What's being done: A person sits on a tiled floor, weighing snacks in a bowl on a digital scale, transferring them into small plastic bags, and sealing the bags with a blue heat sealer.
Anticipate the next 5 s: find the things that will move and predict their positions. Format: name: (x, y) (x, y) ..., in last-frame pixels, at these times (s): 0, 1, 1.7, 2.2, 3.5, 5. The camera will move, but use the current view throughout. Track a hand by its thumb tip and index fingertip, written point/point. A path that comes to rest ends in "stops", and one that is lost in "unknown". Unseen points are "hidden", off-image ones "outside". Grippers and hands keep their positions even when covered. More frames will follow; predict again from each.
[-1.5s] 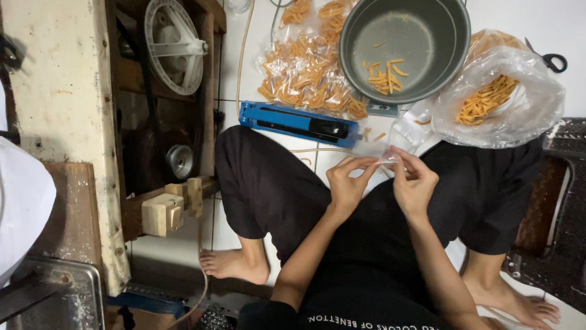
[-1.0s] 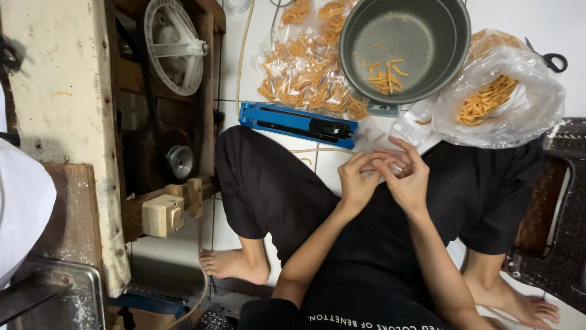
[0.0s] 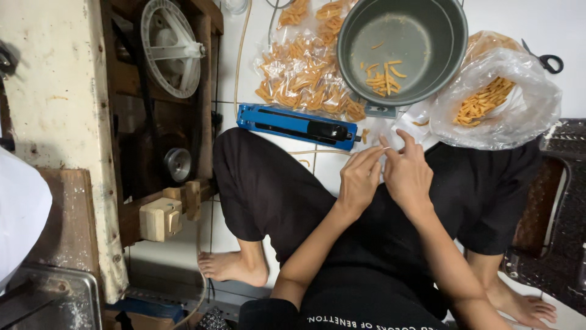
small clear plastic bag: (383, 143) (380, 134) (383, 137) (374, 134) stops
pinch of orange snack sticks: hidden (404, 107) (386, 134) hidden hidden hidden
pinch of orange snack sticks: hidden hidden hidden (372, 71) (381, 132) hidden
left hand: (375, 159)/(387, 149) (373, 143)/(374, 130) (377, 146)/(378, 135) (370, 145)/(371, 135) (371, 143)/(373, 134) (365, 146)/(368, 135)
right hand: (392, 155)/(384, 149) (414, 106)/(418, 102) (381, 145)/(384, 137) (376, 77)/(368, 66) (383, 137)/(389, 126) (388, 71)/(396, 61)

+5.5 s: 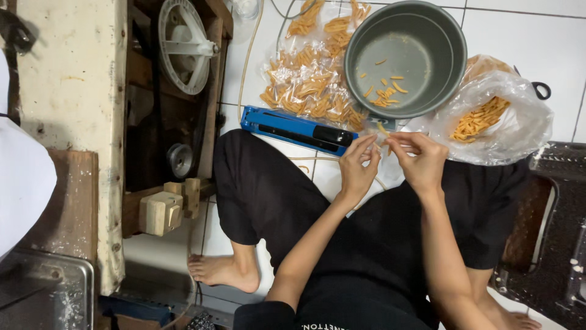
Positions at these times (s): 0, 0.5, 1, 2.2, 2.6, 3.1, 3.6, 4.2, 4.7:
pinch of orange snack sticks: (384, 132) (395, 126) (382, 137) hidden hidden hidden hidden hidden hidden
pinch of orange snack sticks: hidden hidden hidden (387, 89) (396, 92) (393, 135) (381, 141) hidden hidden
right hand: (387, 143)/(392, 135) (393, 133)/(402, 128) (390, 142)/(393, 142) (387, 88)/(390, 84) (404, 87)/(403, 84) (394, 131)/(400, 116) (386, 148)/(380, 139) (386, 101)/(388, 95) (396, 88)/(395, 83)

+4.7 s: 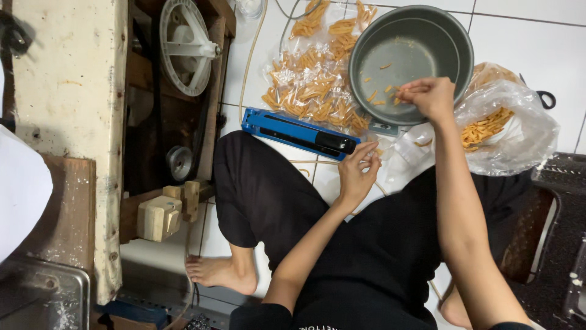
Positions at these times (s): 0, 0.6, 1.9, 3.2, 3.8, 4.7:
pinch of orange snack sticks: (397, 95) (382, 148) hidden hidden hidden hidden
pinch of orange snack sticks: hidden hidden (383, 93) (392, 90) (392, 87) (387, 75)
right hand: (400, 95)/(400, 90) (388, 151)/(384, 145) (382, 100)/(383, 93) (395, 97)/(381, 73) (391, 92)/(395, 88) (387, 76)/(389, 75)

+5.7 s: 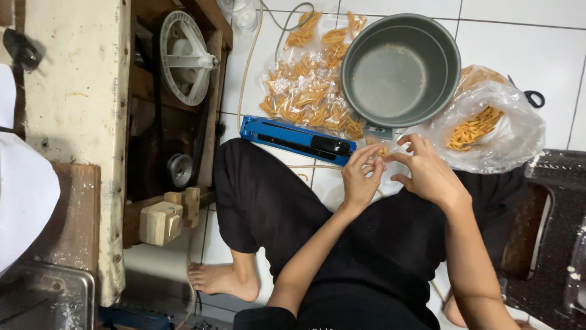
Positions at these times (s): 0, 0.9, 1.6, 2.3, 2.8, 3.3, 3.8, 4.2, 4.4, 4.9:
small clear plastic bag: (383, 152) (393, 185) (394, 181) (385, 181) (389, 170) (341, 137) (305, 88) (316, 114) (308, 119) (310, 127)
left hand: (380, 158)/(381, 145) (404, 197)/(403, 181) (402, 200)/(400, 175) (400, 190)/(401, 174) (391, 191)/(390, 160) (336, 135)/(342, 126) (306, 89)/(307, 77) (316, 120)/(320, 108) (316, 120)/(318, 109) (316, 132)/(321, 120)
right hand: (396, 179)/(394, 163) (416, 209)/(414, 183) (411, 199)/(401, 172) (398, 175)/(395, 169) (412, 168)/(411, 165) (348, 165)/(338, 164) (342, 138)/(342, 142) (323, 122)/(322, 126) (315, 123)/(312, 126) (316, 126)/(315, 125)

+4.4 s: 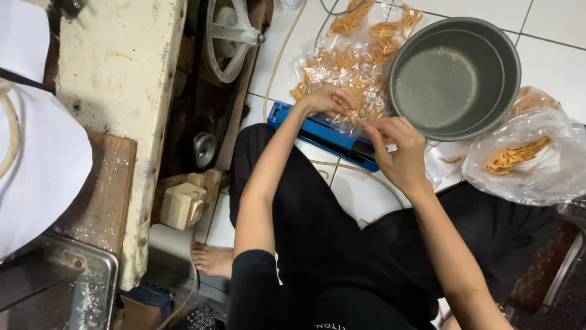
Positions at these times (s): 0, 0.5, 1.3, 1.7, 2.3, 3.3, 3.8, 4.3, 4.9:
small clear plastic bag: (351, 116) (348, 124) (349, 128) (349, 126) (348, 125) (352, 121) (347, 83) (331, 173) (335, 161)
left hand: (353, 118)/(357, 106) (350, 130)/(357, 117) (352, 132)/(358, 120) (362, 125)/(369, 93) (362, 130)/(363, 111) (353, 130)/(358, 113) (351, 87)/(340, 57) (331, 174)/(321, 174) (336, 158)/(321, 155)
right hand: (367, 125)/(362, 127) (362, 126)/(361, 126) (366, 125)/(370, 130) (371, 127)/(372, 132) (372, 126)/(371, 133) (375, 125)/(374, 132) (389, 124)/(388, 121) (383, 116)/(382, 117) (363, 124)/(367, 121)

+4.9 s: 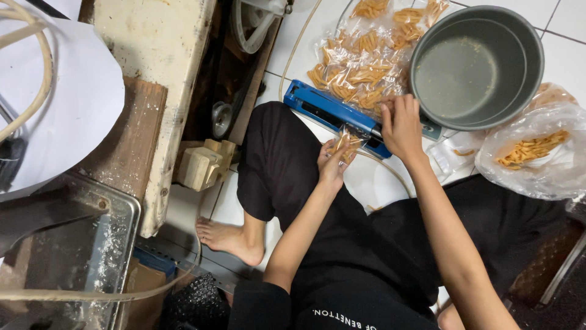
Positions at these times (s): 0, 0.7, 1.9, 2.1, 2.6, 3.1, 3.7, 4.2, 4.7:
small clear plastic bag: (347, 146) (349, 144) (349, 143) (348, 155) (342, 50) hidden hidden hidden hidden
handful of orange snack sticks: hidden hidden hidden hidden hidden hidden (506, 155) (514, 154) (524, 147)
left hand: (349, 142)/(333, 140) (348, 138)/(336, 137) (338, 137)/(338, 136) (337, 147)/(338, 146) (346, 52)/(339, 44) (347, 159)/(349, 155) (355, 162)/(357, 159) (359, 162)/(361, 159) (361, 163)/(364, 160)
right hand: (382, 107)/(386, 104) (378, 114)/(376, 106) (376, 109)/(378, 102) (397, 98)/(392, 92) (446, 141)/(451, 136) (511, 148)/(540, 122) (512, 142)/(527, 136) (519, 144)/(532, 134) (517, 149)/(520, 146)

